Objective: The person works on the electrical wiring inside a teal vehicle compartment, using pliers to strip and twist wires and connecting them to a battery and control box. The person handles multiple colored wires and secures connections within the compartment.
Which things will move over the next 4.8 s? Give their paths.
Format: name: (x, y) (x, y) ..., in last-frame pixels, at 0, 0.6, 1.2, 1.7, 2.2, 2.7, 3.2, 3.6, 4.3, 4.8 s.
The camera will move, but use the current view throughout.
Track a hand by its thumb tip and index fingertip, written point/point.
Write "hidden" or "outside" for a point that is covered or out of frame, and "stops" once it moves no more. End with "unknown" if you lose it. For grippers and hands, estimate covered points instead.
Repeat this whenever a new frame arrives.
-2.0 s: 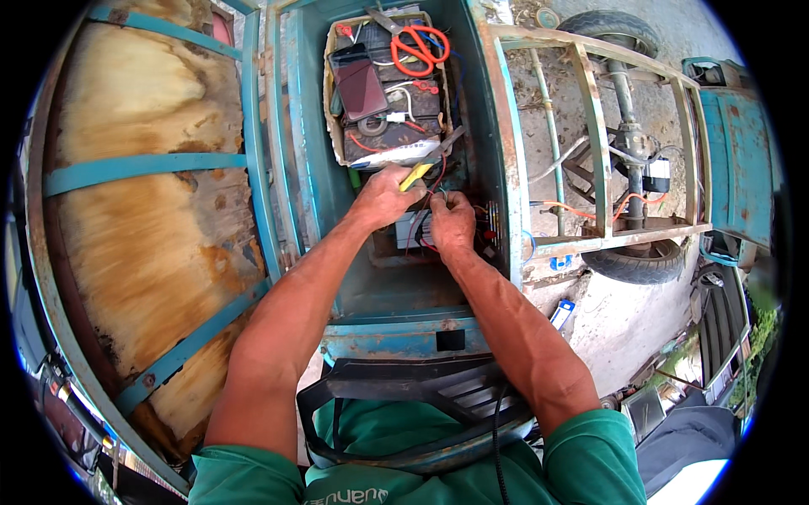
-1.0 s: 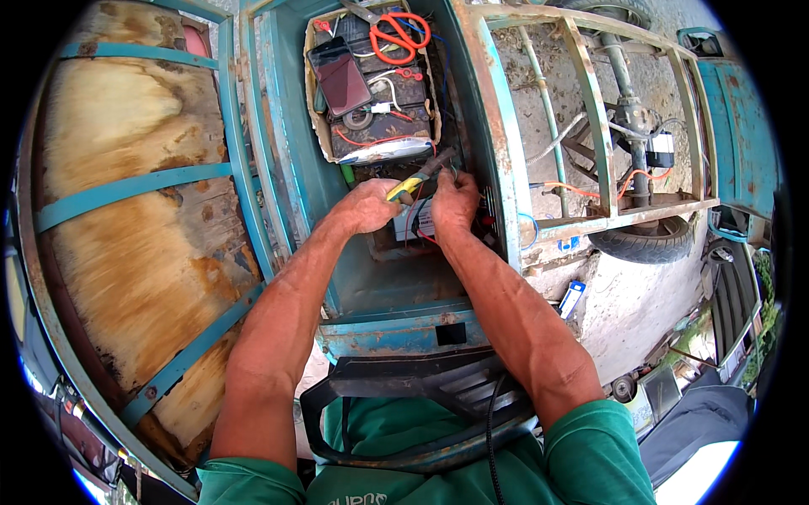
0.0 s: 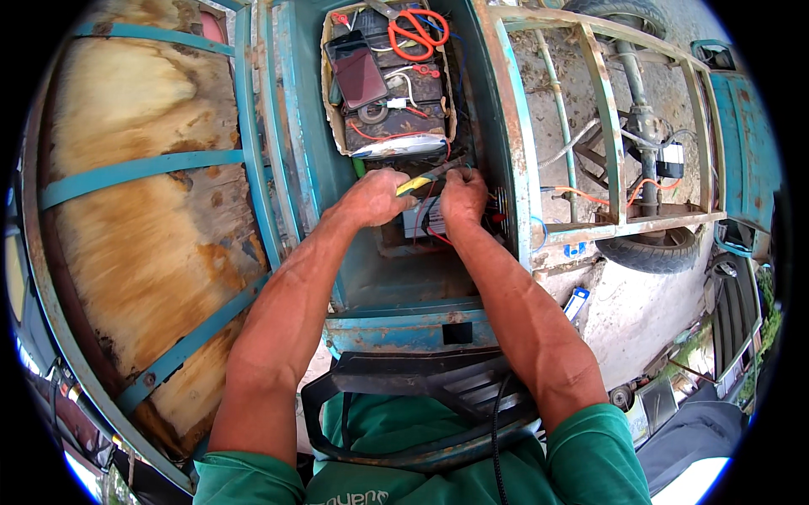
yellow-handled pliers: (427, 178) (427, 176) (421, 176) (415, 181) (412, 184) (411, 183) (408, 180) (414, 162) (423, 164) (416, 158)
thin teal wires with white connector: (459, 172) (458, 166) (457, 168) (448, 175) (453, 174) (449, 176) (441, 181) (417, 186) stops
left hand: (413, 202)/(401, 194) (425, 200)/(415, 202) (407, 201)/(397, 195) (405, 204)/(387, 197) (409, 207)/(395, 214) (407, 205)/(395, 210) (403, 207)/(395, 206) (405, 194)/(405, 177) (411, 190)/(404, 181) (407, 185)/(401, 176)
right hand: (452, 171)/(451, 176) (455, 168)/(450, 173) (449, 166)/(446, 173) (442, 174)/(442, 179) (445, 174)/(441, 181) (442, 178)/(440, 185) (440, 181)/(437, 186) (429, 185)/(427, 192) stops

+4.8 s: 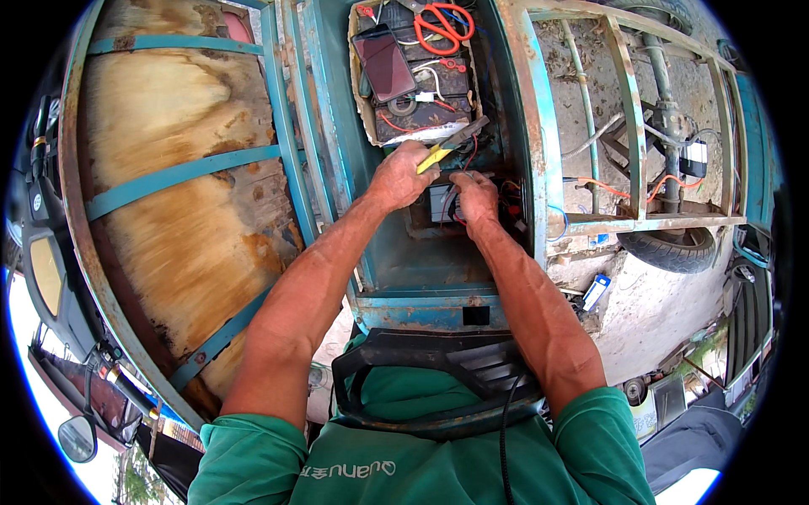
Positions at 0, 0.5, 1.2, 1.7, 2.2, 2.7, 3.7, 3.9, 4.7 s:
yellow-handled pliers: (444, 149) (443, 149) (446, 151) (457, 153) (460, 153) (456, 151) (443, 177) stops
thin teal wires with white connector: (447, 177) (449, 176) (452, 178) (455, 179) (455, 179) (454, 176) (472, 168) stops
left hand: (435, 174)/(430, 165) (436, 173)/(432, 166) (442, 177)/(439, 162) (449, 176)/(445, 163) (449, 176)/(442, 165) (447, 173)/(440, 161) (431, 204)/(432, 197) (431, 205)/(429, 198) (432, 199)/(419, 189)
right hand: (454, 175)/(452, 181) (459, 178)/(453, 176) (454, 181)/(454, 174) (446, 181)/(450, 180) (447, 179)/(449, 177) (458, 177)/(457, 182) (471, 172)/(470, 171) stops

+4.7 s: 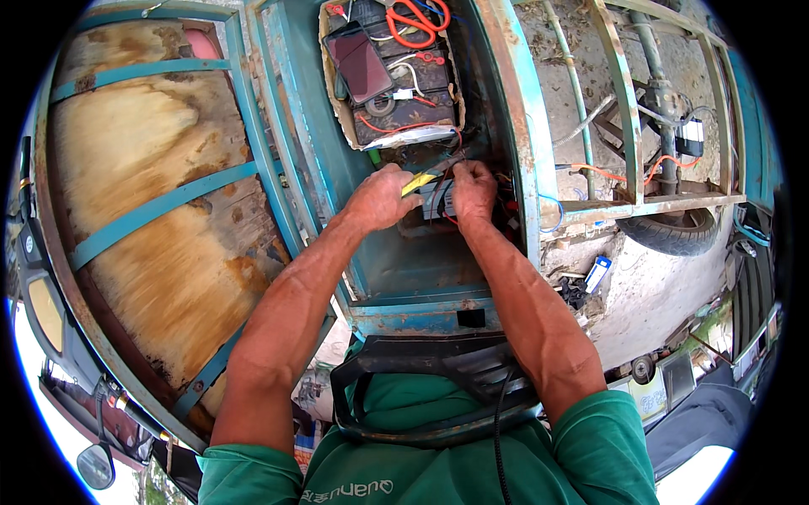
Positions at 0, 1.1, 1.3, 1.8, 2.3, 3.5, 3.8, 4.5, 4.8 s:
left hand: (419, 199)/(405, 189) (423, 202)/(412, 198) (421, 201)/(408, 193) (425, 201)/(414, 200) (428, 200)/(419, 203) (429, 201)/(416, 202) (429, 199)/(421, 201) (425, 197)/(412, 197) (423, 196)/(409, 196)

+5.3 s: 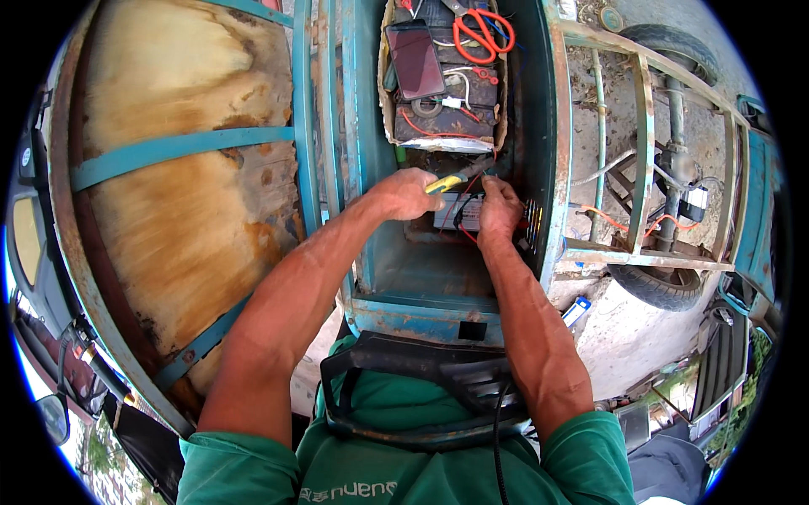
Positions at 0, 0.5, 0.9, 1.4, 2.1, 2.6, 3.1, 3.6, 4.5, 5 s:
yellow-handled pliers: (454, 181) (438, 96) (450, 63) (444, 75) stops
thin teal wires with white connector: (487, 175) (480, 174) (472, 175) (473, 177) (483, 178) (474, 169) (480, 177) (481, 177) (456, 182) (459, 183)
left hand: (443, 204)/(428, 200) (438, 127)/(419, 117) (451, 98)/(433, 80) (463, 176)/(468, 167) (479, 168)/(481, 172) (462, 155)/(466, 161) (480, 174)/(478, 178) (477, 178)/(478, 177) (461, 173)/(462, 171) (463, 174)/(465, 172)
right hand: (486, 181)/(484, 180) (480, 178)/(478, 180) (476, 179)/(474, 178) (481, 189)/(471, 180) (489, 179)/(486, 172) (478, 177)/(484, 169) (483, 181)/(483, 176) (479, 183)/(478, 175) (463, 177)/(467, 177) (471, 177)/(472, 178)

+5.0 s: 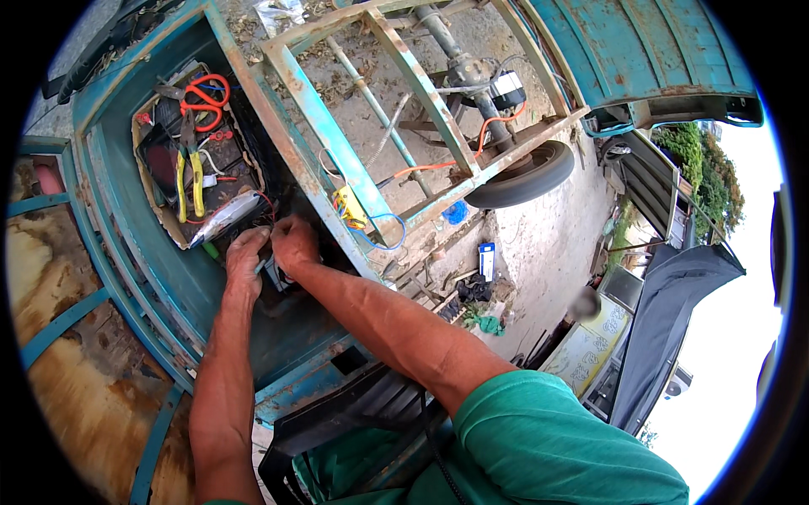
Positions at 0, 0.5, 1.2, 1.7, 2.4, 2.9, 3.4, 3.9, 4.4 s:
thin teal wires with white connector: (269, 241) (265, 242) (283, 229) (285, 229) (283, 230) (275, 231) (283, 232) (282, 231) (269, 240)
left hand: (265, 231)/(267, 228) (263, 231)/(264, 228) (274, 225)/(276, 225) (272, 224)/(276, 224) (279, 222)/(282, 219) (264, 231)/(264, 218) (277, 228)/(279, 226) (274, 229)/(276, 229) (259, 232)/(266, 233)
right hand: (276, 228)/(279, 228) (270, 232)/(274, 234) (289, 222)/(290, 221) (293, 221)/(295, 218) (285, 230)/(290, 224) (282, 231)/(287, 227) (285, 233)/(290, 230) (284, 226)/(290, 224) (279, 229)/(282, 229)

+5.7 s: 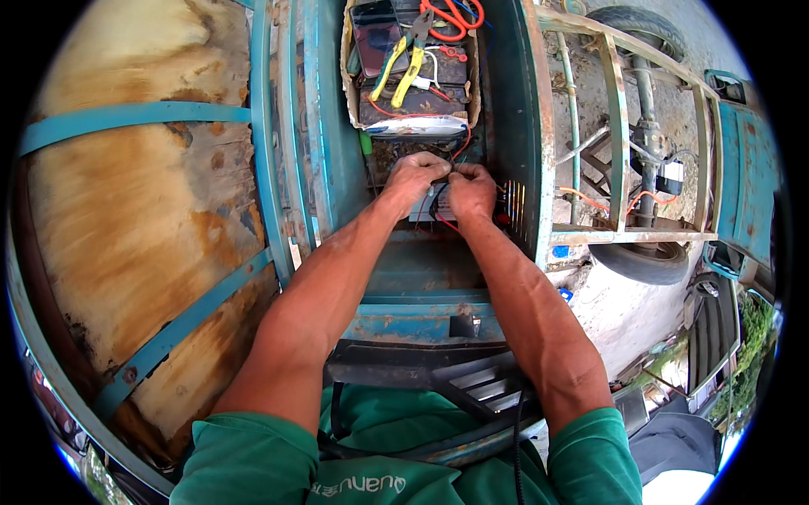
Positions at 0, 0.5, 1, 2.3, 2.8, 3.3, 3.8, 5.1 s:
thin teal wires with white connector: (451, 172) (453, 174) (450, 173) (446, 180) (449, 182) (445, 180) (441, 179) (435, 190)
left hand: (448, 168)/(447, 167) (446, 163)/(447, 166) (443, 161)/(443, 164) (438, 172)/(438, 170) (440, 172)/(441, 172) (437, 169)/(438, 169) (434, 169)/(434, 167) (413, 184)/(412, 186)
right hand: (452, 173)/(457, 171) (461, 241)/(459, 230) (444, 269)/(448, 258) (523, 142)/(549, 141) (520, 145)/(542, 154) (515, 144)/(537, 150) (511, 141)/(533, 146) (520, 139)/(540, 149)

